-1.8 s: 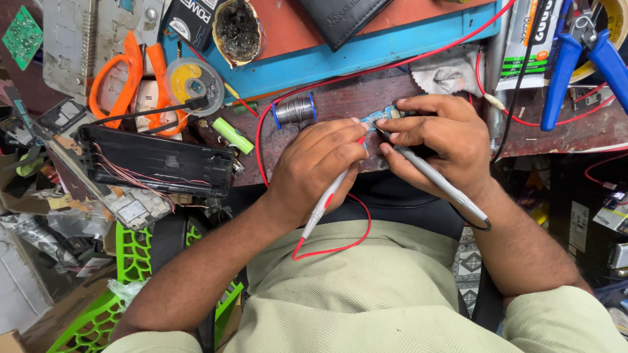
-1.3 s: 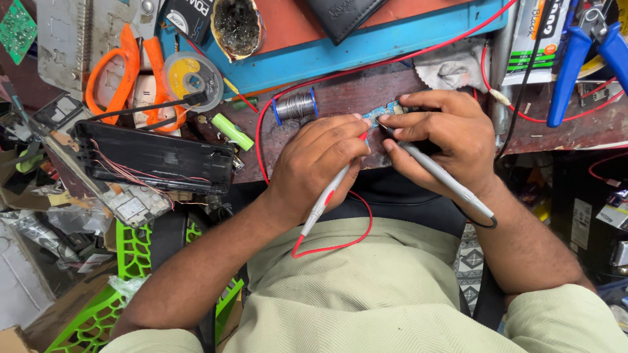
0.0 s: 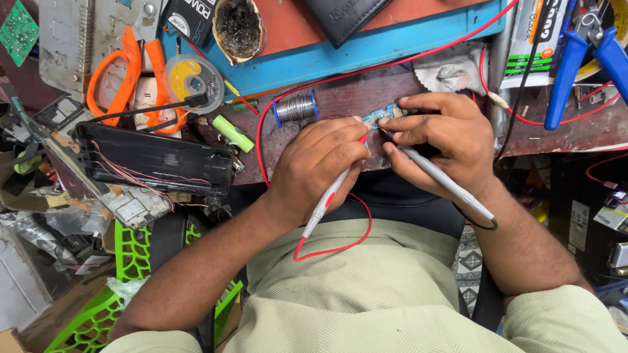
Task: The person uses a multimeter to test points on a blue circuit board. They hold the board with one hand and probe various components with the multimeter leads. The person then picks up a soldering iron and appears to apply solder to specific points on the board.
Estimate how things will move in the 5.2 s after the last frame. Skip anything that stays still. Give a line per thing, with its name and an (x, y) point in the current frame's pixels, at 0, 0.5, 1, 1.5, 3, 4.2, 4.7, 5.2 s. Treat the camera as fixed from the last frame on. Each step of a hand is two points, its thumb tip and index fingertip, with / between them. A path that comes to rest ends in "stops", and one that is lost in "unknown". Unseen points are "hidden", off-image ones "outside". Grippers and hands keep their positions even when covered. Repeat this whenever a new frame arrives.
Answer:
blue circuit board: (385, 114) (384, 113) (383, 114) (383, 113) (384, 113) (389, 112) (374, 103) (377, 101)
gray multimeter probe with red lead: (330, 193) (328, 193) (327, 192) hidden (328, 193) (320, 190) (314, 191) (331, 194)
gray multimeter probe with black lead: (442, 176) (441, 176) (443, 177) (443, 177) (444, 178) (459, 178) (464, 188) (443, 166)
right hand: (388, 144)/(403, 138) (389, 144)/(404, 138) (388, 144)/(406, 140) (390, 144)/(403, 140) (389, 145)/(405, 143) (427, 122)/(448, 128) (427, 130)/(446, 133) (406, 126)/(429, 120)

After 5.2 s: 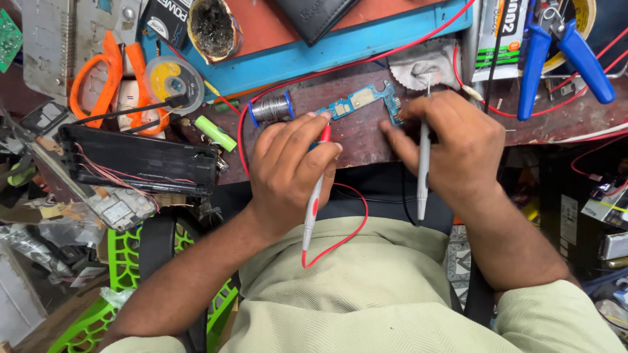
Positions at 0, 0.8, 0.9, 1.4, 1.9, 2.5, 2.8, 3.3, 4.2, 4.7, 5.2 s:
blue circuit board: (357, 100) (352, 144) (351, 149) (355, 180) (351, 166) (351, 156) stops
gray multimeter probe with red lead: (316, 191) (282, 171) (292, 171) (328, 188) (320, 177) (305, 175) stops
gray multimeter probe with black lead: (424, 162) (408, 152) (405, 153) (411, 151) (457, 176) (426, 169) (425, 172) (424, 173) (416, 172) stops
blue spool of solder wire: (271, 109) (271, 109) (271, 109) (271, 109) (269, 107) (262, 106) (254, 110) stops
left hand: (333, 152)/(332, 144) (324, 141)/(316, 132) (330, 142)/(323, 132) (354, 154)/(360, 142) (355, 143)/(354, 129) (342, 143)/(344, 127) (339, 143)/(337, 129) (340, 146)/(338, 129) (340, 141)/(340, 129) (339, 144)/(338, 130) (339, 146)/(340, 132)
right hand: (387, 124)/(409, 117) (389, 113)/(391, 115) (387, 115)/(391, 116) (381, 105)/(396, 111) (408, 123)/(412, 109) (378, 134)/(393, 128) (372, 142)/(388, 136) (372, 144)/(386, 138) stops

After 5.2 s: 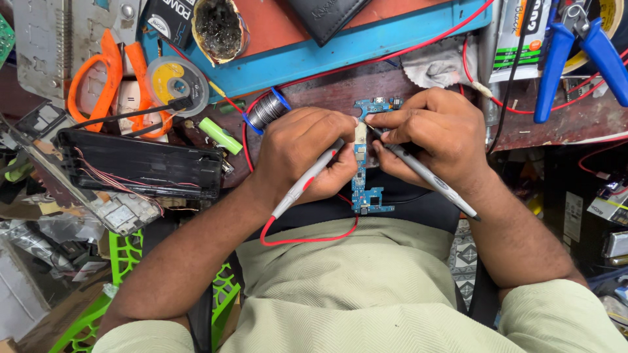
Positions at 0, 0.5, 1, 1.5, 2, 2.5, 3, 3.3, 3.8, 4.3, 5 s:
blue circuit board: (360, 155) (358, 154) (371, 160) (417, 109) (394, 120) (374, 127) (357, 120) (375, 101) (358, 154) (362, 149) (362, 148)
gray multimeter probe with red lead: (309, 176) (306, 170) (292, 172) (322, 177) (335, 173) (330, 175) (297, 164) (310, 162) (299, 144) (292, 157) (299, 164)
gray multimeter probe with black lead: (426, 175) (435, 214) (439, 221) (528, 174) (496, 166) (464, 175) (443, 171) (432, 165) (422, 163) (420, 161) (433, 161)
blue spool of solder wire: (267, 110) (267, 110) (267, 110) (267, 110) (267, 110) (267, 110) (267, 110) (267, 110) (267, 110) (242, 115) (258, 124)
left hand: (346, 146)/(348, 132) (350, 132)/(341, 122) (335, 126)/(318, 117) (367, 142)/(355, 112) (353, 141)/(344, 125) (341, 145)/(345, 121) (354, 137)/(337, 106) (365, 135)/(346, 112) (361, 134)/(347, 108) (344, 130)/(329, 97) (356, 153)/(351, 116)
right hand: (376, 142)/(393, 140) (369, 195)/(387, 178) (398, 211)/(421, 219) (494, 114)/(527, 125) (447, 114)/(482, 117) (429, 133)/(455, 129) (397, 133)/(425, 134) (387, 140)/(416, 129) (388, 130)/(408, 131) (378, 128)/(404, 131) (387, 126)/(416, 124)

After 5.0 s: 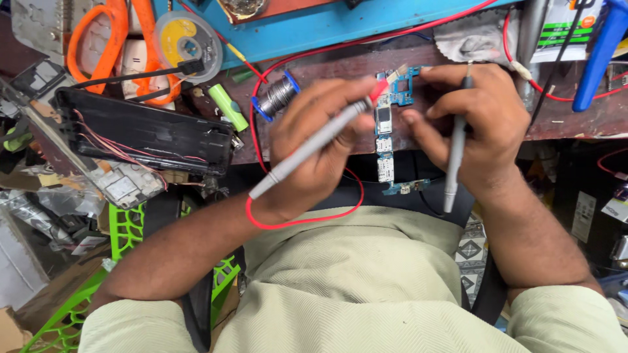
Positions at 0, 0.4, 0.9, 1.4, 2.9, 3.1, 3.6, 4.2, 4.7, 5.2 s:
gray multimeter probe with red lead: (316, 142) (303, 139) (322, 131) (330, 131) stops
gray multimeter probe with black lead: (457, 149) (516, 176) (456, 174) (453, 170) (446, 176) stops
left hand: (380, 134)/(376, 93) (362, 112)/(360, 104) (370, 112)/(371, 107) (377, 111)/(373, 105) stops
right hand: (409, 108)/(442, 108) (452, 118)/(450, 103) (397, 130)/(421, 127) (395, 127)/(417, 125) (395, 130)/(411, 125) stops

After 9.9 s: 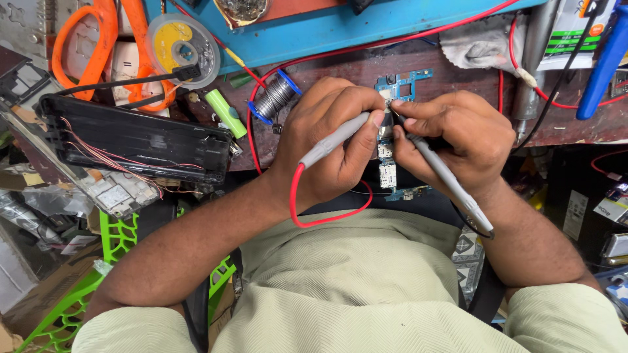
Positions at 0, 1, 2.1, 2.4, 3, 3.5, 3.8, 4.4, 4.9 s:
gray multimeter probe with red lead: (337, 138) (334, 137) (337, 137) (338, 139) (338, 137) (336, 136) (327, 149) (317, 138) (337, 135)
gray multimeter probe with black lead: (448, 179) (444, 182) (450, 181) (451, 181) (451, 180) (468, 175) (467, 178) (473, 179) (461, 177)
left hand: (378, 115)/(377, 109) (380, 115)/(378, 108) (383, 116)/(380, 109) (383, 116)/(381, 108) (382, 115)/(380, 108) (382, 116)/(379, 104) (376, 114)/(373, 92) (381, 129)/(374, 102) (393, 132)/(387, 105)
right hand: (397, 127)/(418, 128) (394, 124)/(413, 126) (397, 124)/(419, 127) (397, 125)/(419, 129) (397, 127)/(419, 129) (408, 123)/(429, 122) (416, 122)/(439, 122) (419, 122)/(439, 120) (399, 131)/(419, 128)

